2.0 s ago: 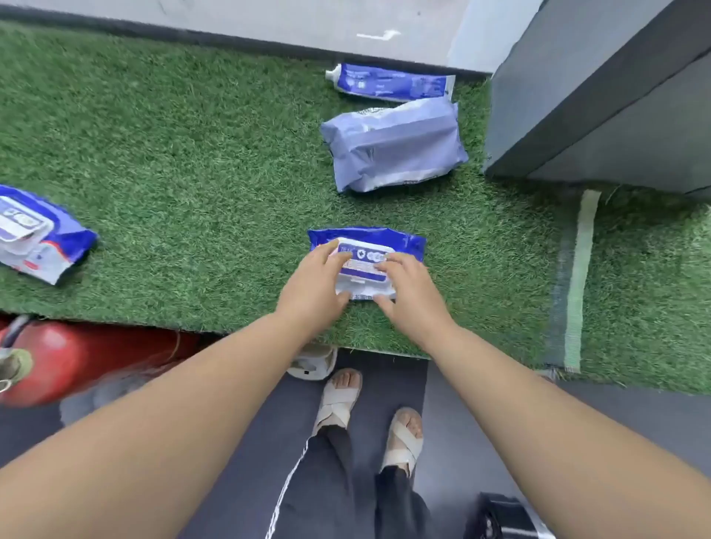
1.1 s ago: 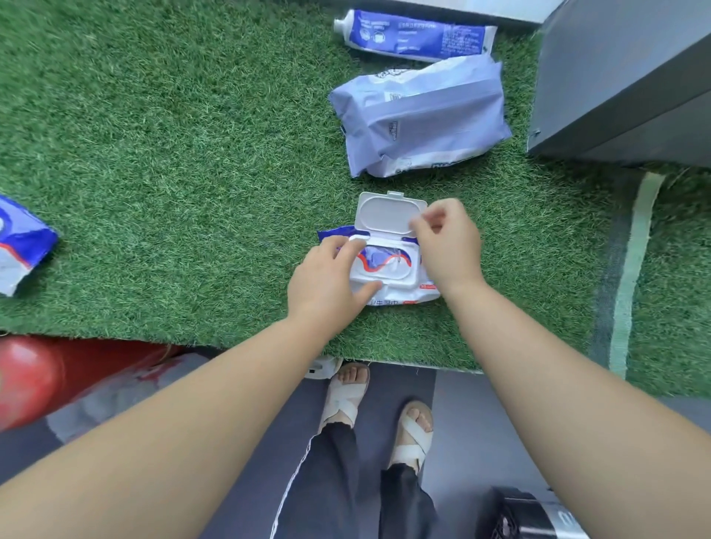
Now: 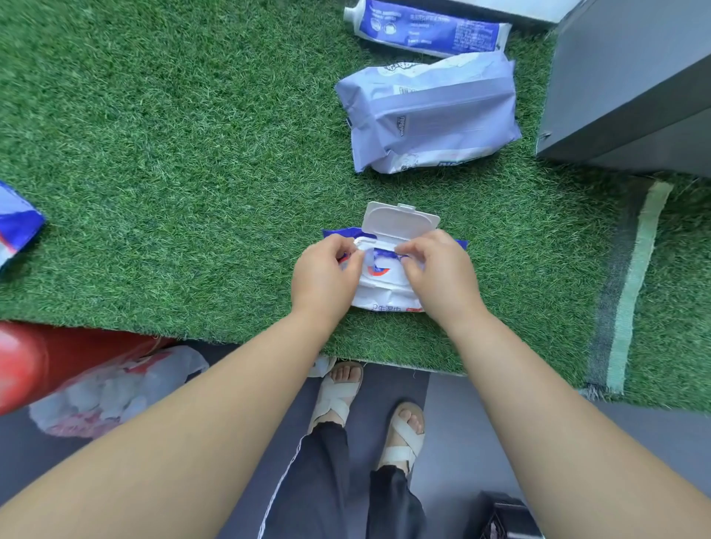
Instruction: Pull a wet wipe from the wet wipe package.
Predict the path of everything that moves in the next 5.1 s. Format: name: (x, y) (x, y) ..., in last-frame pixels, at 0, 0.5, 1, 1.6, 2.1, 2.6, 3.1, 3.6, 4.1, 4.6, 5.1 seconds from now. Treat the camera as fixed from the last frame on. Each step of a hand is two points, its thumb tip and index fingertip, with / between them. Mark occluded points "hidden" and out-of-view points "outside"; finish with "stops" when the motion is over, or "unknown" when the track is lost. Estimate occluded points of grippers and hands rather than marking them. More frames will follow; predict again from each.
blue and white wet wipe package: (389, 270) (385, 272) (386, 276) (394, 283) (399, 287) (403, 287) (402, 287) (406, 287) (406, 287) (402, 279) (404, 279)
white wet wipe: hidden hidden (380, 262) (392, 268) (404, 265) (412, 274) (413, 270) (428, 275) (432, 265) (437, 262) (418, 280)
left hand: (359, 252)/(357, 255) (359, 254)/(356, 259) (350, 248)/(350, 251) (354, 253)/(355, 255) (362, 260)/(363, 262) (373, 300)/(393, 282) (358, 330)/(381, 295) (370, 313)/(387, 285) (374, 312)/(388, 285) (373, 312)/(380, 291) (381, 303)/(397, 268)
right hand: (405, 257)/(394, 251) (381, 280)/(393, 273) (392, 258)/(395, 263) (401, 267)/(407, 266) (411, 254)/(419, 248) (407, 260)/(408, 261) (417, 252)/(412, 244) (446, 273)/(436, 248) (449, 251)/(445, 250) (432, 237)/(425, 240) (408, 282)/(419, 277)

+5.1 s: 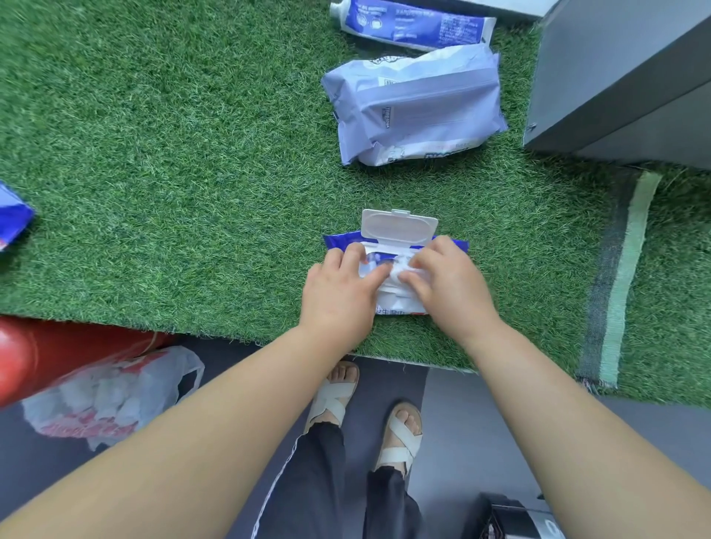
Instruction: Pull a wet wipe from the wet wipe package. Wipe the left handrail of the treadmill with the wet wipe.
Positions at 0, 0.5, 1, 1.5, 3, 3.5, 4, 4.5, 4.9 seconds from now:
white wet wipe: (407, 272) (457, 277) (438, 294) (426, 349) hidden hidden hidden hidden hidden
left hand: (370, 296)/(386, 261) (385, 287)/(399, 251) (412, 314)/(412, 280) (388, 321)/(386, 272) unknown
right hand: (397, 275)/(408, 269) (469, 245)/(465, 258) (452, 259)/(426, 237) (428, 308)/(402, 276) unknown

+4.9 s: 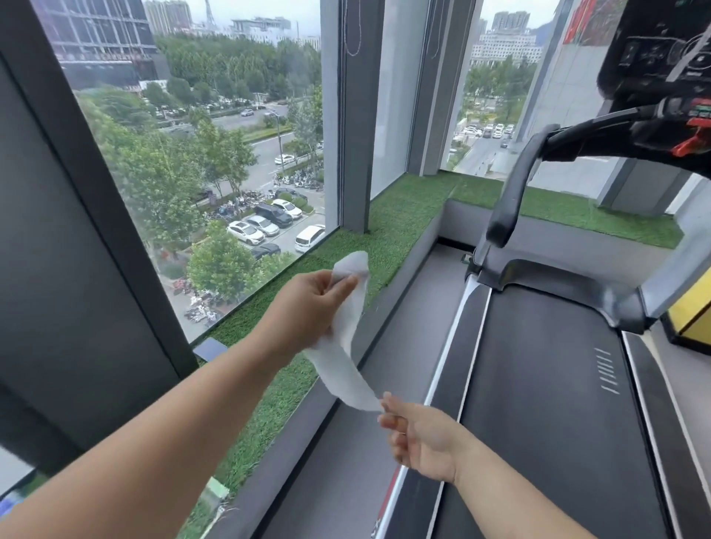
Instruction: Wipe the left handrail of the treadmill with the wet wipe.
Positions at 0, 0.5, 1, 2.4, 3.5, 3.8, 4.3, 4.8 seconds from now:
white wet wipe: (342, 333) (282, 306) (322, 265) (426, 173) (484, 215) (482, 216) (484, 208) (486, 200)
left hand: (356, 276)/(358, 297) (281, 252)/(271, 272) (307, 251)/(311, 243) (417, 160)/(422, 163) (491, 217)/(493, 208) (491, 216)/(488, 210) (495, 207)/(491, 202) (496, 205)/(494, 199)
right hand: (384, 389)/(369, 406) (309, 287)/(299, 290) (342, 259)/(346, 253) (446, 175)/(437, 170) (506, 198)/(525, 194) (508, 197)/(524, 194) (509, 197)/(524, 194) (510, 203)/(522, 194)

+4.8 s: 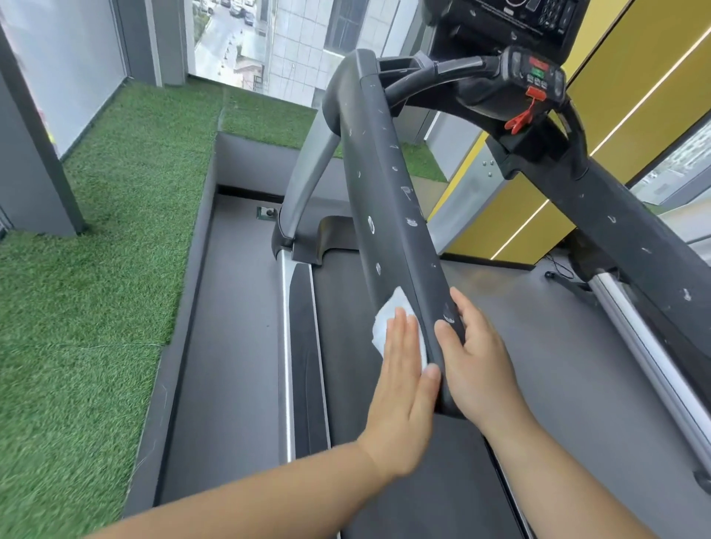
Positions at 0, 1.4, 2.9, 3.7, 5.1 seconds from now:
white wet wipe: (397, 325) (374, 294) (372, 274) (369, 276) (384, 275)
left hand: (438, 362)/(409, 314) (398, 300)/(377, 269) (403, 305)/(381, 263) (401, 299)/(377, 258) (424, 312)/(402, 264)
right hand: (439, 318)/(446, 282) (409, 290)/(426, 262) (398, 249)/(429, 236) (397, 248)/(428, 237) (408, 247)/(426, 244)

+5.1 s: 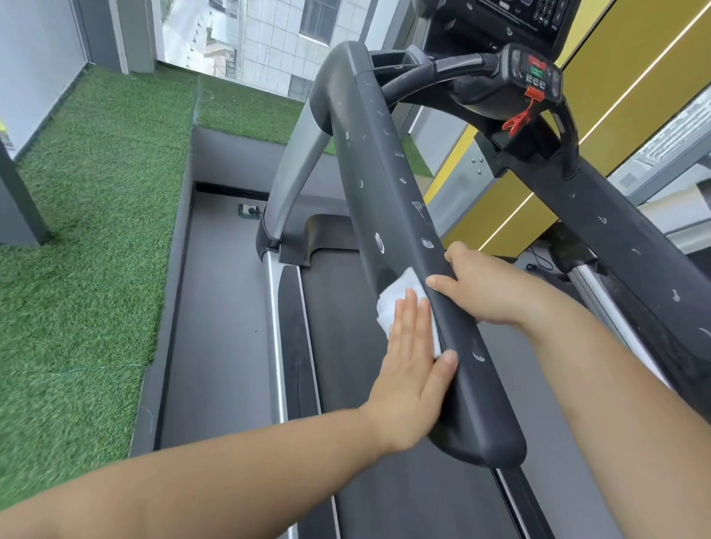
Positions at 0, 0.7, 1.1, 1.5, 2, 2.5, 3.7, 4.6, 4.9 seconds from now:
white wet wipe: (404, 308) (402, 288) (402, 291) (392, 295) (373, 262) (380, 274) (383, 251) stops
left hand: (451, 350)/(424, 296) (413, 301)/(421, 268) (419, 313)/(413, 270) (417, 316)/(399, 277) (387, 260)/(364, 244) (395, 274)/(370, 251) (412, 276)/(394, 240) stops
right hand: (426, 273)/(442, 267) (407, 230)/(431, 259) (408, 239)/(435, 234) stops

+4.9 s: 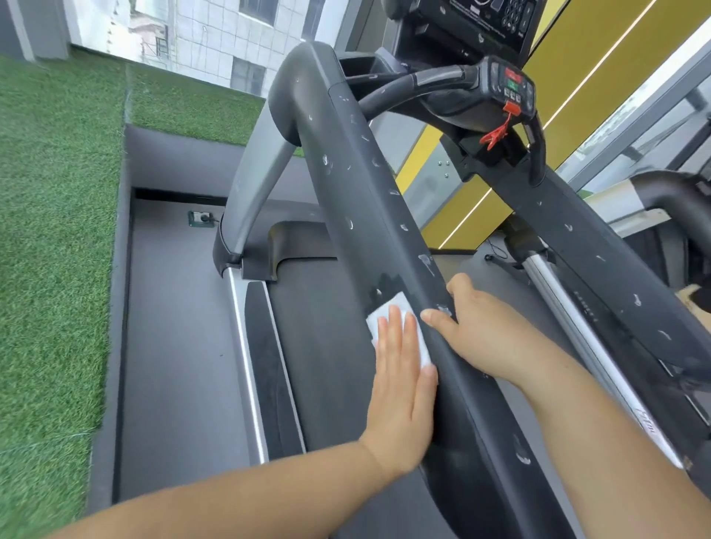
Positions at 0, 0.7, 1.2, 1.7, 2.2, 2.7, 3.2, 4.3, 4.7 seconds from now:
white wet wipe: (397, 328) (388, 317) (369, 296) (380, 287) (369, 262) (371, 290) (346, 263) (368, 242) (367, 245)
left hand: (433, 361)/(405, 310) (416, 335)/(385, 295) (364, 303)/(351, 285) (410, 311)/(388, 270) (395, 277)/(371, 243) (392, 304)/(367, 270) (360, 264)/(339, 248) (394, 260)/(374, 224) (396, 266)/(376, 229)
right hand: (422, 303)/(443, 295) (397, 271)/(431, 249) (397, 268)/(425, 242) (397, 270)/(423, 248) (387, 244)/(414, 249) (385, 244)/(420, 232) (387, 240)/(424, 231) (376, 198)/(401, 189) (376, 203)/(398, 191)

